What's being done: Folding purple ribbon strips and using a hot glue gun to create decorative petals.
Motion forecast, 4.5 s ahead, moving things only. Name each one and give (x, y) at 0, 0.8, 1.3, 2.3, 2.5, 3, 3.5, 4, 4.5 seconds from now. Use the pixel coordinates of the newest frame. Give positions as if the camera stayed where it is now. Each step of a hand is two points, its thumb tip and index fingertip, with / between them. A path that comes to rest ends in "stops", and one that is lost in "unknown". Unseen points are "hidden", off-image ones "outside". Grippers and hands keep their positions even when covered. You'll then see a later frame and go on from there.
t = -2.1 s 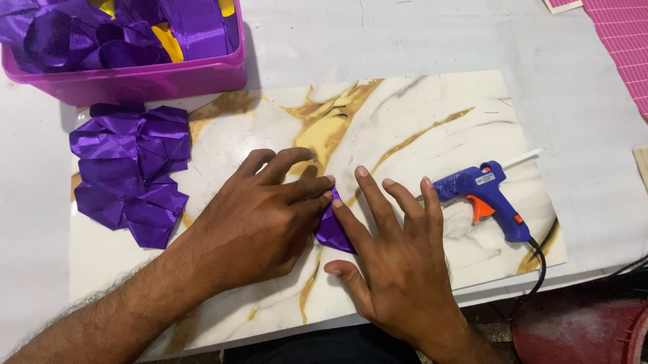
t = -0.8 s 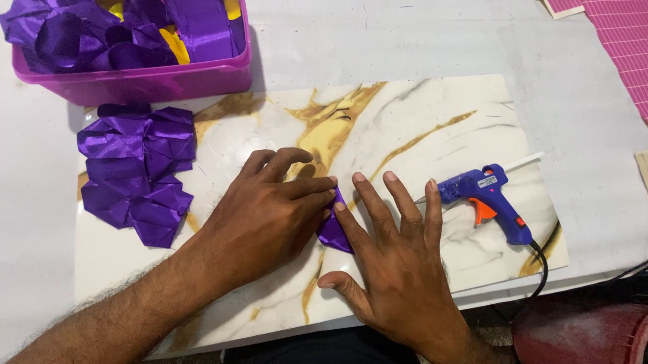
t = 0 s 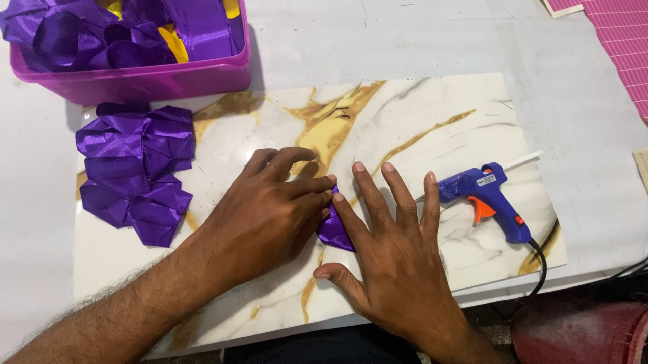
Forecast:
folded purple ribbon petal: (334, 226) (334, 224) (333, 225) (340, 216) (335, 221) (343, 223) (360, 189) (328, 184) (329, 180)
left hand: (324, 205)/(330, 196) (327, 205)/(328, 197) (324, 208)/(329, 197) (324, 207)/(328, 207) (327, 203)/(315, 207) (336, 210)/(313, 205) (350, 242)/(342, 138) (327, 208)/(319, 200) (334, 219)/(341, 192)
right hand: (313, 271)/(334, 195) (312, 286)/(339, 204) (310, 287)/(340, 207) (321, 294)/(327, 217) (325, 284)/(342, 218) (358, 247)/(369, 240) (363, 231)/(381, 215) (352, 229)/(353, 221) (356, 230)/(341, 224)

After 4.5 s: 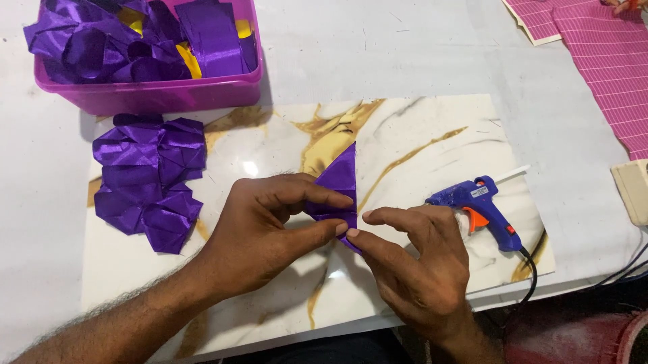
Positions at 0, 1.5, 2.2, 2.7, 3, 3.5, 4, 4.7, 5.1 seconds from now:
folded purple ribbon petal: (339, 189) (342, 193) (342, 205) (335, 203) (333, 199) (339, 199) (329, 201) (338, 190) (335, 188)
left hand: (344, 225)/(350, 201) (351, 237)/(356, 208) (345, 237)/(358, 185) (346, 235)/(356, 182) (343, 234)/(352, 173) (350, 234)/(338, 189) (349, 232)/(335, 185) (346, 231)/(352, 220) (340, 233)/(352, 220)
right hand: (364, 236)/(351, 230) (358, 225)/(366, 219) (362, 228)/(366, 235) (353, 226)/(359, 230) (358, 233)/(355, 229) (361, 225)/(358, 238) (352, 230)/(354, 240) (361, 225)/(360, 235) (359, 226)/(358, 238)

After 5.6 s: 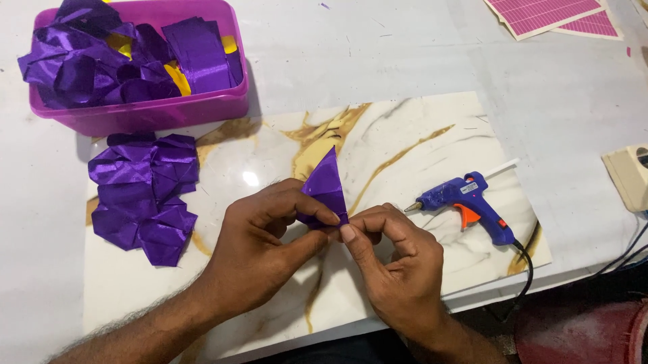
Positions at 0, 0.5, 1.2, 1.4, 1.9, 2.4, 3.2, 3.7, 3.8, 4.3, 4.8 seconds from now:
blue hot glue gun: (467, 196) (467, 196) (467, 196) (469, 196) (472, 196) (449, 209) (447, 208) (446, 215) (446, 211) (446, 216) (445, 210)
left hand: (332, 234)/(335, 224) (325, 224)/(333, 219) (322, 226)/(330, 224) (329, 226)/(330, 211) (326, 225)/(332, 217) (327, 233)/(338, 228) stops
right hand: (348, 225)/(348, 240) (431, 228)/(442, 226) (458, 221)/(500, 206) (450, 221)/(490, 203) (460, 212)/(490, 197) (441, 216)/(479, 211) (448, 216)/(477, 209) (447, 224)/(480, 219) (448, 220)/(479, 216) (445, 224)/(480, 221) (447, 222)/(479, 213)

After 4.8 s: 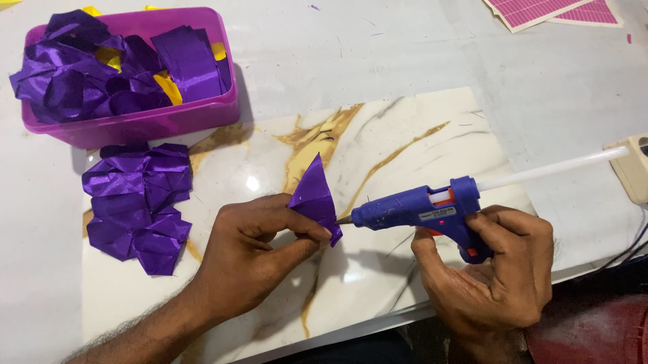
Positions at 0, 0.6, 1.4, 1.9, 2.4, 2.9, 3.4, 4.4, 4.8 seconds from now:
folded purple ribbon petal: (315, 199) (315, 199) (309, 201) (315, 212) (317, 218) (320, 223) (319, 217) (316, 211) (317, 211)
blue hot glue gun: (434, 210) (433, 210) (447, 193) stops
left hand: (315, 239)/(329, 235) (316, 239)/(330, 235) (323, 235)/(326, 198) (328, 250)/(320, 172) (330, 257)/(322, 177) (333, 263)/(328, 182) (333, 257)/(320, 179) (329, 253)/(312, 171) (299, 232)/(299, 156)
right hand: (439, 221)/(469, 212) (438, 222)/(466, 212) (447, 212)/(481, 182) (347, 256)/(350, 226) (339, 252)/(337, 245) (339, 251)/(339, 251) (336, 246)/(339, 244) (337, 240)/(337, 246) (358, 233)/(357, 238)

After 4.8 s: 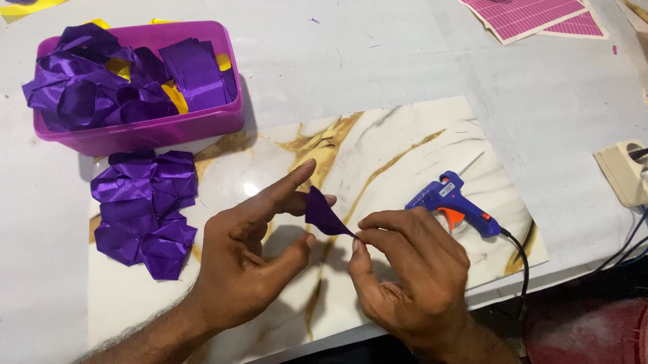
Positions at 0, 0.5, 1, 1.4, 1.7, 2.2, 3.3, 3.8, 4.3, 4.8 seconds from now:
left hand: (306, 235)/(307, 161) (332, 245)/(328, 185) (330, 238)/(330, 189) (334, 250)/(331, 183) (331, 245)/(329, 181) (330, 243)/(323, 179) (330, 243)/(326, 176) (333, 248)/(333, 182) stops
right hand: (362, 234)/(362, 239) (360, 241)/(368, 241) (365, 235)/(365, 243) (349, 237)/(350, 244) (343, 242)/(343, 232) (340, 234)/(343, 249) (343, 232)/(343, 230) (350, 222)/(349, 228) (343, 236)/(345, 222) (376, 213)/(366, 224)

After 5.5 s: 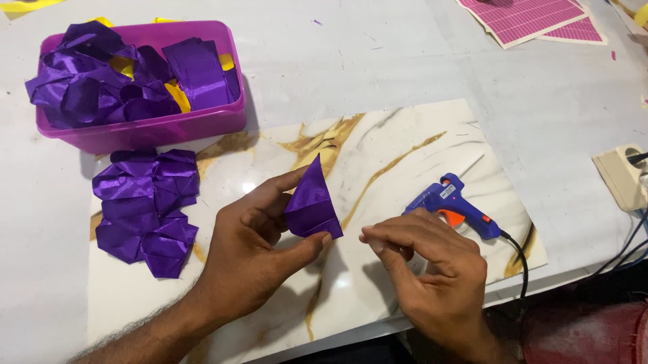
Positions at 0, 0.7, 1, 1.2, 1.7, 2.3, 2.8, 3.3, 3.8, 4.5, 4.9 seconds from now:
folded purple ribbon petal: (312, 203) (315, 209) (320, 209) (323, 212) (331, 237) (328, 247) (329, 249) (327, 236) (320, 235) (317, 239) (319, 241)
left hand: (330, 239)/(319, 168) (334, 246)/(327, 171) (309, 213)/(308, 178) (314, 220)/(316, 189) (324, 228)/(330, 217) (322, 228)/(329, 210) (328, 233)/(330, 216) (321, 226)/(324, 216) (321, 225)/(320, 215) (319, 224)/(320, 210) (319, 226)/(320, 207)
right hand: (370, 237)/(365, 235) (340, 235)/(340, 246) (339, 238)/(344, 251) (345, 237)/(348, 220) (337, 218)/(340, 205) (346, 222)/(335, 223) (355, 231)/(332, 232) (336, 238)/(349, 215) (331, 245)/(347, 220) (330, 238)/(345, 222) (330, 230)/(344, 221)

